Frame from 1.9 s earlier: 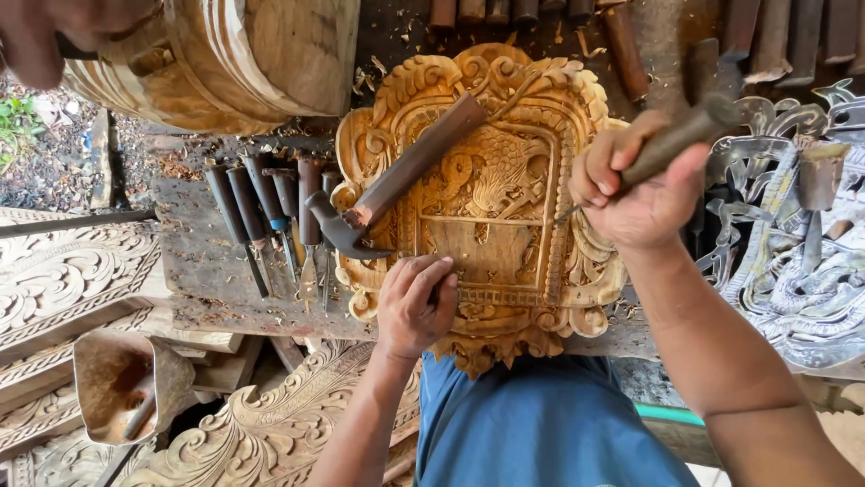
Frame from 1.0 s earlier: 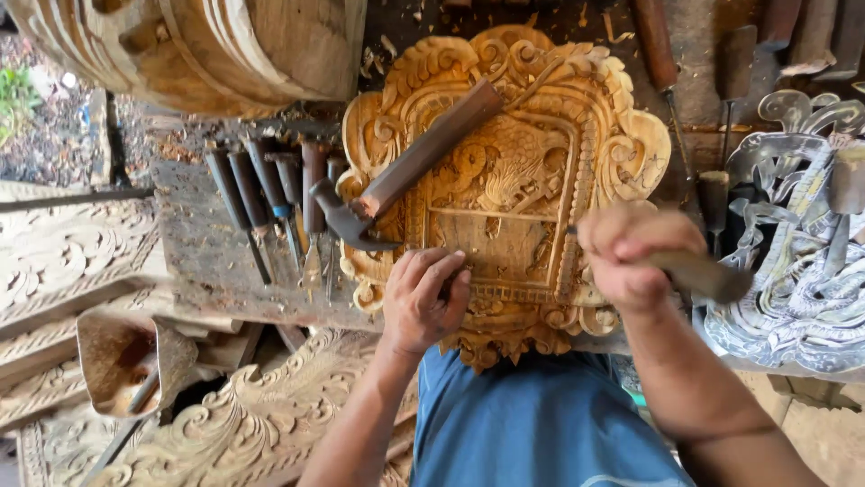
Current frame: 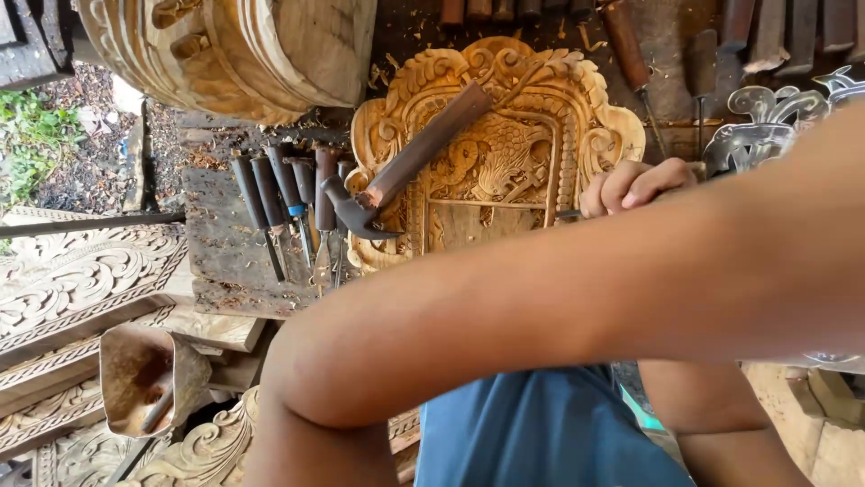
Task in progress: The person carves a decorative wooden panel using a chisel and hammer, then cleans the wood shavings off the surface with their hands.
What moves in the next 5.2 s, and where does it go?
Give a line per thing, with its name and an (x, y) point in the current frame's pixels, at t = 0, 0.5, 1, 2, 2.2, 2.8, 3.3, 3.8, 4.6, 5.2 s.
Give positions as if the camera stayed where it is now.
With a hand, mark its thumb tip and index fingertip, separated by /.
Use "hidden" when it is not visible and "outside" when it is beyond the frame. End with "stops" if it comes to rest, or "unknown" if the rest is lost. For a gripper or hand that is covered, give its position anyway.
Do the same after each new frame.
thin chisel with olive-brown wooden handle: (662, 187) (670, 204) (678, 220) (746, 383) (779, 399) (840, 416) outside (742, 425) (836, 242) (667, 123)
left hand: (801, 176)/(828, 160) (864, 126)/(860, 117) (433, 274)/(448, 271) (554, 222)/(547, 173) (564, 170)/(540, 123) (554, 365)/(564, 317) (524, 404)/(535, 395) outside (579, 399)/(582, 362) (295, 295)/(294, 285)
right hand: (660, 205)/(638, 213) (669, 158)/(661, 151) (663, 217)/(669, 205) (749, 389)/(717, 342) (777, 396)/(741, 358) (844, 401)/(803, 377) (736, 481)/(731, 440) (754, 414)/(748, 396) (802, 215)/outside (490, 208)/(467, 173)

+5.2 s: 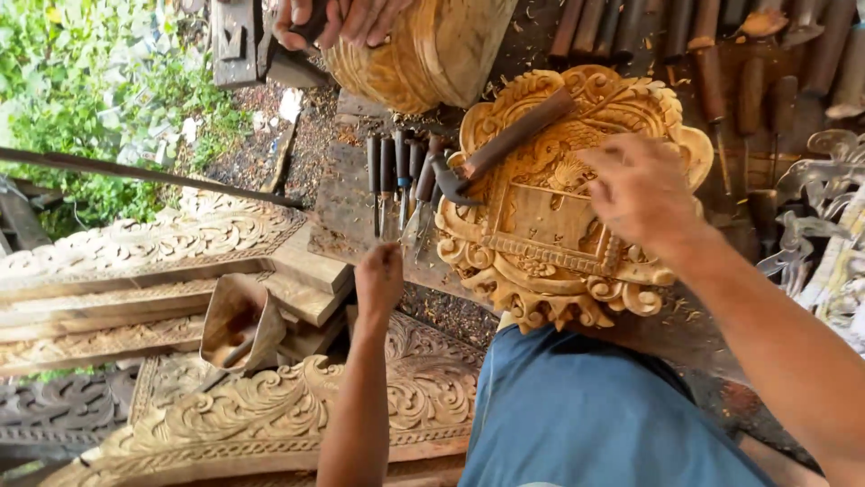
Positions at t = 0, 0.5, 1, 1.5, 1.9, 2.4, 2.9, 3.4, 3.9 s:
claw hammer with dark wooden handle: (500, 145) (557, 163) (635, 389) outside outside outside (694, 480) outside (824, 263)
left hand: (396, 251)/(396, 244) (405, 200)/(407, 199) (469, 203)/(468, 199) (750, 153)/(764, 151) (802, 151)/(786, 130) (836, 166)/(821, 148) (756, 248)/(799, 247) (807, 154)/(838, 153) (609, 246)/(609, 232)
right hand: (597, 191)/(584, 158) (541, 187)/(551, 154) (632, 406)/(650, 390) outside outside outside outside/(696, 486) outside/(732, 485) (798, 278)/(840, 294)

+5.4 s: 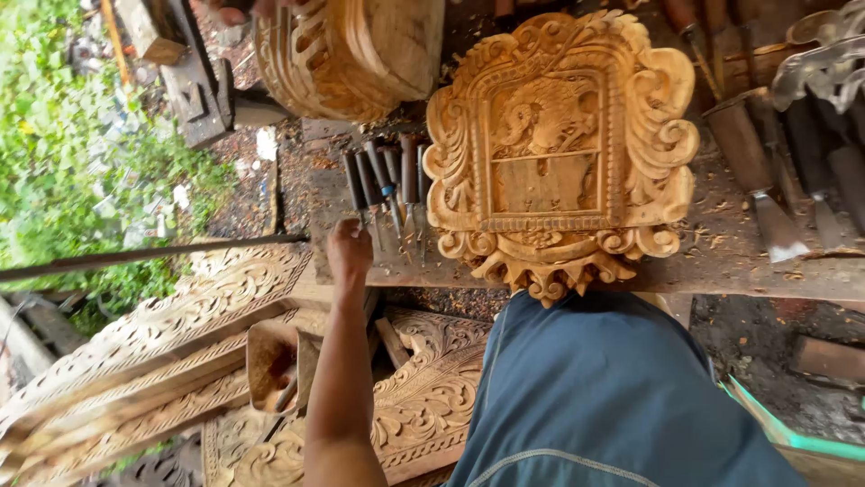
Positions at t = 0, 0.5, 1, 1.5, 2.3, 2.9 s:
claw hammer with dark wooden handle: hidden outside outside outside (861, 202) (852, 307)
white and grey paper crest template: (827, 65) outside outside outside outside outside
left hand: (361, 227)/(359, 219) (388, 228)/(386, 220) (655, 253)/(651, 249) (711, 279)/(708, 276) (713, 274)/(713, 265) (676, 55)/(664, 44)
right hand: (811, 130)/(856, 120) outside outside outside (832, 218)/(827, 203) (803, 318)/(807, 319)

